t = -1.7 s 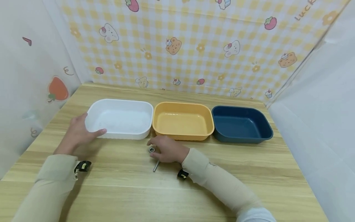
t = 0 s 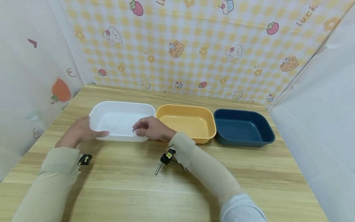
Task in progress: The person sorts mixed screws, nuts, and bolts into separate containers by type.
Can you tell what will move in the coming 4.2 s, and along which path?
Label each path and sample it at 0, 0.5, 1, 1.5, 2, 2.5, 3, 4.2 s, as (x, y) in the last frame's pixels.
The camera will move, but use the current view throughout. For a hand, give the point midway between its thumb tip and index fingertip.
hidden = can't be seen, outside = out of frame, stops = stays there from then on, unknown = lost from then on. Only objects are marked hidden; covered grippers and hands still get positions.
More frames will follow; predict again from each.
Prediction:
large hex nut: (135, 131) (125, 127) stops
medium hex nut: (166, 160) (166, 160) (166, 160) (166, 160) (166, 160) (166, 160) (166, 159) (157, 143)
right hand: (131, 131) (128, 120) (135, 122) (147, 134) (159, 155) (162, 162) (164, 162) (155, 146)

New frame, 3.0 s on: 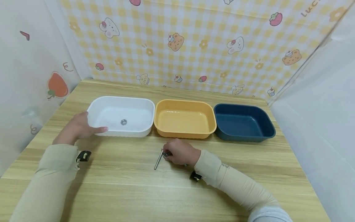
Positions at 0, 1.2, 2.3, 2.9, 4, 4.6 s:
medium hex nut: (166, 155) (157, 140) hidden hidden hidden (134, 119)
right hand: (163, 159) (154, 142) (131, 106) (125, 114) (131, 115) (136, 113)

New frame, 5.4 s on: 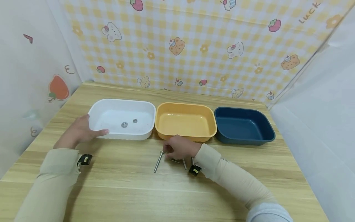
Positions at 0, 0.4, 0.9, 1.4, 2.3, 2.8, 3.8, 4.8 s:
small hex nut: hidden hidden (163, 149) (149, 136) (131, 114) hidden hidden (141, 119)
right hand: (162, 157) (165, 157) (160, 153) (147, 137) (128, 111) (132, 114) (138, 116) (140, 100)

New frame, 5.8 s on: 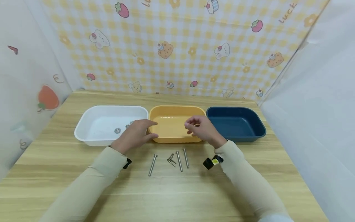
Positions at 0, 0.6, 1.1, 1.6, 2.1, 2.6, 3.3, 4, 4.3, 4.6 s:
slim silver bolt: (186, 158) (186, 158) (187, 158) (188, 158) (188, 147) (182, 125) (181, 123) (182, 126) (184, 127) (187, 124)
left hand: (154, 131) (154, 139) stops
right hand: (183, 125) (185, 152) (182, 154) (183, 153) (182, 142) (175, 121) (175, 122) (178, 127) (178, 123) (178, 119)

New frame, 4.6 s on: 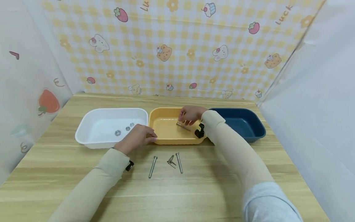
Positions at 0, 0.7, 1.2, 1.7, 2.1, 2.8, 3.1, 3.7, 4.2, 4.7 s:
long silver bolt: (180, 163) (180, 163) (180, 163) (180, 163) (183, 162) (184, 146) (184, 134) (186, 126) (183, 122) (182, 125)
right hand: (177, 120) (181, 138) (178, 161) (177, 162) (179, 161) (176, 146) (175, 135) (177, 126) stops

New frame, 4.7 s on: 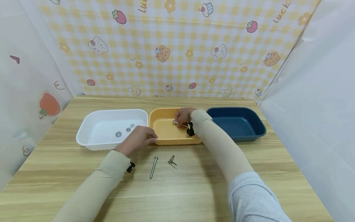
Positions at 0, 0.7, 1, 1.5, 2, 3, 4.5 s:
long silver bolt: (154, 168) (154, 168) (154, 168) (154, 168) (154, 168) (153, 168) (158, 161)
left hand: (154, 141) (154, 141) (154, 141) (155, 141) (154, 141) (146, 138) (146, 137)
right hand: (175, 125) (175, 127) (175, 121) (172, 122) (167, 135) (149, 161) (151, 161)

